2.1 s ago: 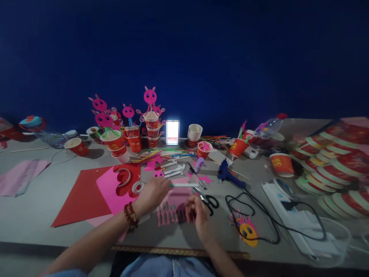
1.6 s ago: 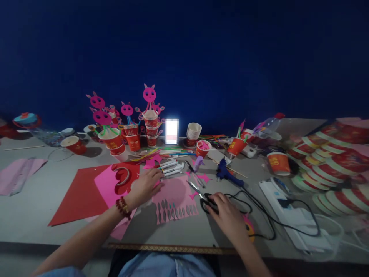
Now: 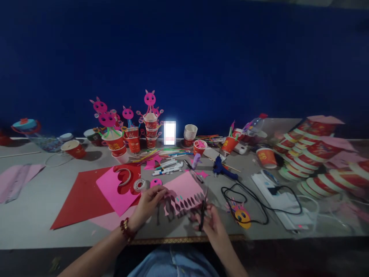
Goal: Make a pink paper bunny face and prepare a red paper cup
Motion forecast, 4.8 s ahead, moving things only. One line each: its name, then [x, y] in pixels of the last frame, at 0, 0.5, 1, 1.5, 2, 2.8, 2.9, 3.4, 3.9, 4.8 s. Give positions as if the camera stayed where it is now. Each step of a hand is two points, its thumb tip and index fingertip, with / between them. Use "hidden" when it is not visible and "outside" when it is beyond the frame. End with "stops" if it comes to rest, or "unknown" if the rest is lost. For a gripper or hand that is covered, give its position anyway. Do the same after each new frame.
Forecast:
black-handled scissors: [204, 209] [209, 192] [204, 194] [205, 177] [208, 174] [186, 206] [183, 204] [181, 193] stops
light pink paper sheet with cut-out edge: [183, 192] [181, 208] [183, 196] [178, 191] [176, 180] [168, 164] [167, 164] [172, 167] stops
left hand: [166, 189]/[169, 193] [175, 223]/[180, 226] [154, 190]/[158, 179] [153, 182]/[165, 173] [155, 183]/[168, 180] [164, 171]/[161, 177] [162, 171]/[160, 177] [166, 175]/[165, 181] unknown
right hand: [200, 215]/[201, 208] [205, 194]/[203, 196] [198, 193]/[201, 187] [193, 182]/[198, 173] [193, 175]/[200, 170] [183, 216]/[188, 216] [182, 211]/[186, 213] [178, 198]/[181, 202] [178, 199]/[181, 204] [177, 197]/[183, 204]

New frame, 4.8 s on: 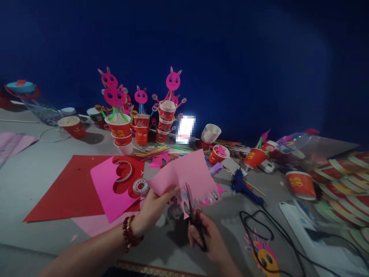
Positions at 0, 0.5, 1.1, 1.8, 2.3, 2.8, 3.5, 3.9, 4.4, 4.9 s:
black-handled scissors: [193, 215] [193, 216] [192, 218] [192, 219] [193, 221] [193, 222] [193, 223] [192, 223] [195, 220] [195, 222]
left hand: [177, 186]/[176, 184] [177, 187]/[175, 186] [176, 187]/[175, 185] [176, 187]/[174, 187] [176, 187]/[174, 188] [178, 188]/[174, 188] [176, 186]/[174, 186] [177, 187]/[176, 185] [179, 189]/[174, 195] [177, 188]/[172, 190]
right hand: [190, 223]/[193, 228] [189, 223]/[194, 227] [187, 224]/[194, 228] [187, 227]/[194, 230] [185, 228]/[196, 231] [186, 230]/[197, 232] [185, 230]/[197, 232] [183, 232]/[197, 233] [187, 227]/[198, 232] [195, 231]/[198, 231]

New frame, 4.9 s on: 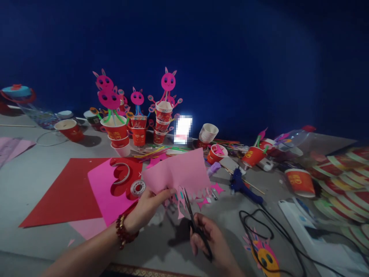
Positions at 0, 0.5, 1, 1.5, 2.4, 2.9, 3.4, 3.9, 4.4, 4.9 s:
black-handled scissors: [193, 222] [194, 226] [189, 223] [186, 214] [186, 213] [186, 212] [186, 212] [186, 212] [186, 213] [193, 223]
light pink paper sheet with cut-out edge: [179, 175] [170, 167] [170, 169] [172, 172] [173, 173] [173, 173] [173, 173] [173, 172] [176, 172] [183, 179]
left hand: [174, 189]/[169, 190] [167, 182]/[164, 185] [168, 186]/[167, 193] [169, 191]/[172, 190] [171, 191]/[173, 198] [172, 191]/[173, 199] [171, 191]/[172, 200] [172, 190]/[171, 197] [173, 189]/[169, 193] [179, 192]/[174, 192]
right hand: [192, 232]/[196, 232] [192, 243]/[194, 236] [187, 233]/[190, 232] [182, 223]/[182, 222] stops

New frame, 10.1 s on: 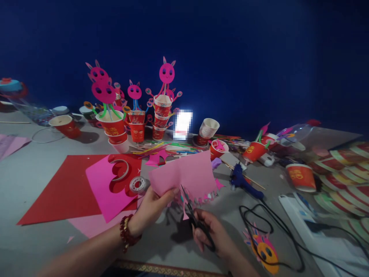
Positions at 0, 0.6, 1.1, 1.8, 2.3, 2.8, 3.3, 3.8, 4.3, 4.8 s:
left hand: [177, 188]/[176, 185] [178, 188]/[176, 184] [178, 190]/[177, 184] [179, 189]/[177, 182] [179, 189]/[177, 183] [180, 190]/[179, 188] [178, 190]/[177, 186] [178, 190]/[177, 187] [178, 190]/[178, 192] [178, 190]/[180, 196]

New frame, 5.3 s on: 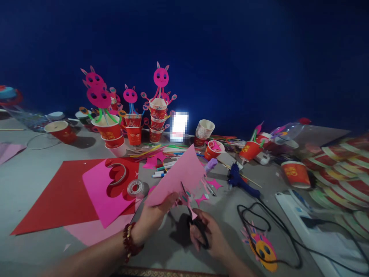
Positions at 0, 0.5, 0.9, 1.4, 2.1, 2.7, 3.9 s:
black-handled scissors: [192, 215] [201, 232] [216, 201] [210, 200] [209, 209] [191, 211] [189, 210]
light pink paper sheet with cut-out edge: [179, 177] [176, 173] [181, 179] [182, 185] [174, 171] [167, 165] [175, 171]
left hand: [175, 192]/[175, 197] [174, 188]/[172, 190] [179, 195]/[177, 193] unknown
right hand: [190, 223]/[194, 226] [195, 244]/[205, 235] [197, 207]/[205, 202] [193, 207]/[202, 202] [199, 217]/[206, 214] [187, 221]/[198, 219] [185, 219]/[193, 219]

